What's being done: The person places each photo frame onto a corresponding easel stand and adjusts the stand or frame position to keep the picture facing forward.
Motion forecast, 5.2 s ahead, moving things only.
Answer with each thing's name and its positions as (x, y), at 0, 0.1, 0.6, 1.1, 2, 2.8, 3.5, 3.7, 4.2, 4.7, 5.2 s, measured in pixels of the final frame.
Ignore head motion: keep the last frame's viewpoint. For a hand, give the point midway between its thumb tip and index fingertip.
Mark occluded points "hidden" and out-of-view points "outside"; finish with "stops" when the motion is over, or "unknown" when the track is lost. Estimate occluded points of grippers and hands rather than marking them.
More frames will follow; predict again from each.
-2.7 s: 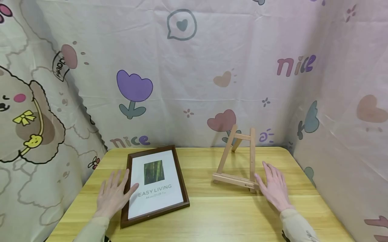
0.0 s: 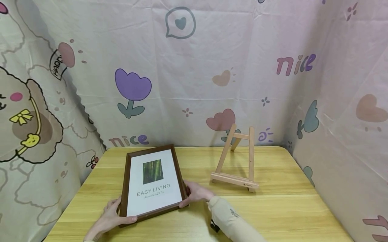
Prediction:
brown wooden photo frame: (153, 182) (153, 181) (154, 182) (153, 182) (153, 179) (152, 178) (152, 177) (153, 175) (153, 173) (155, 170) (156, 167)
left hand: (123, 208) (123, 207) (122, 207) (122, 208) (123, 207) (123, 207) (123, 207) (123, 206) (125, 203) (128, 199) (126, 199)
right hand: (175, 197) (175, 196) (176, 195) (176, 195) (176, 194) (176, 193) (177, 193) (177, 193) (179, 192) (181, 189) (182, 188)

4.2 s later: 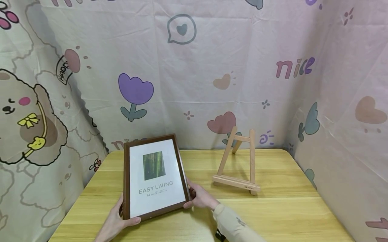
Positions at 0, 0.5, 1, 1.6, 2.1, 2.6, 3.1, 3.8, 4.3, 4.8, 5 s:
brown wooden photo frame: (155, 175) (157, 172) (158, 169) (159, 165) (163, 163) (169, 160) (176, 158) (185, 154) (192, 151) (198, 150) (201, 149)
left hand: (127, 205) (130, 201) (129, 201) (131, 198) (135, 195) (141, 193) (148, 190) (158, 185) (164, 182) (171, 179) (172, 178)
right hand: (181, 194) (183, 191) (184, 189) (187, 188) (191, 187) (197, 186) (203, 185) (212, 184) (219, 182) (226, 181) (228, 181)

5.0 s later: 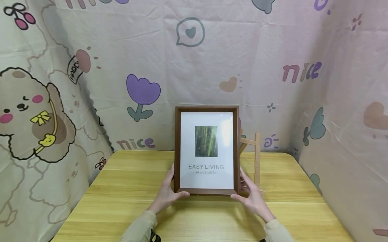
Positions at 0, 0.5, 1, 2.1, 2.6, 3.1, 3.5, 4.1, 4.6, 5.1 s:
brown wooden photo frame: (206, 151) (214, 149) (220, 148) (233, 146) (238, 145) (243, 146) (245, 145) stops
left hand: (178, 178) (184, 177) (190, 174) (202, 170) (207, 168) (212, 167) (213, 166) stops
right hand: (233, 183) (239, 184) (245, 182) (257, 182) (261, 181) (265, 182) stops

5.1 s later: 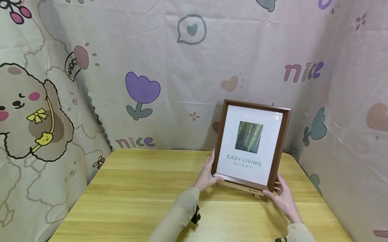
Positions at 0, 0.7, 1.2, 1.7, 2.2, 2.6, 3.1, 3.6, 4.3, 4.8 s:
brown wooden photo frame: (249, 146) (248, 146) (248, 145) (248, 145) (248, 145) (248, 145) (248, 145) (245, 145) (242, 144) (239, 144)
left hand: (216, 165) (216, 166) (216, 166) (216, 166) (216, 166) (214, 168) (215, 168) (212, 168) (209, 168) (206, 169)
right hand: (267, 183) (266, 184) (265, 182) (265, 182) (265, 183) (264, 183) (264, 183) (261, 183) (258, 182) (255, 182)

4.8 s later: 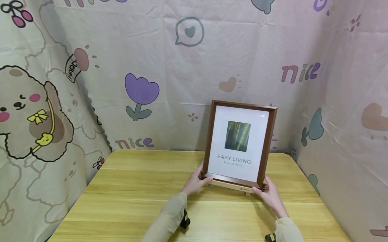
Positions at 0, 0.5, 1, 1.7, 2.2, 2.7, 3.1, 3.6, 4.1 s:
brown wooden photo frame: (237, 145) (234, 144) (231, 144) (227, 144) (223, 143) (220, 143) (217, 143) (213, 143) (210, 143)
light wooden easel stand: (230, 186) (228, 186) (225, 186) (222, 186) (220, 186) (217, 186) (215, 186) (211, 186) (208, 186)
left hand: (205, 169) (202, 169) (199, 171) (195, 172) (192, 172) (189, 172) (187, 172) (183, 174) (180, 174)
right hand: (253, 182) (251, 182) (249, 181) (245, 179) (243, 179) (240, 178) (237, 178) (234, 178) (232, 177)

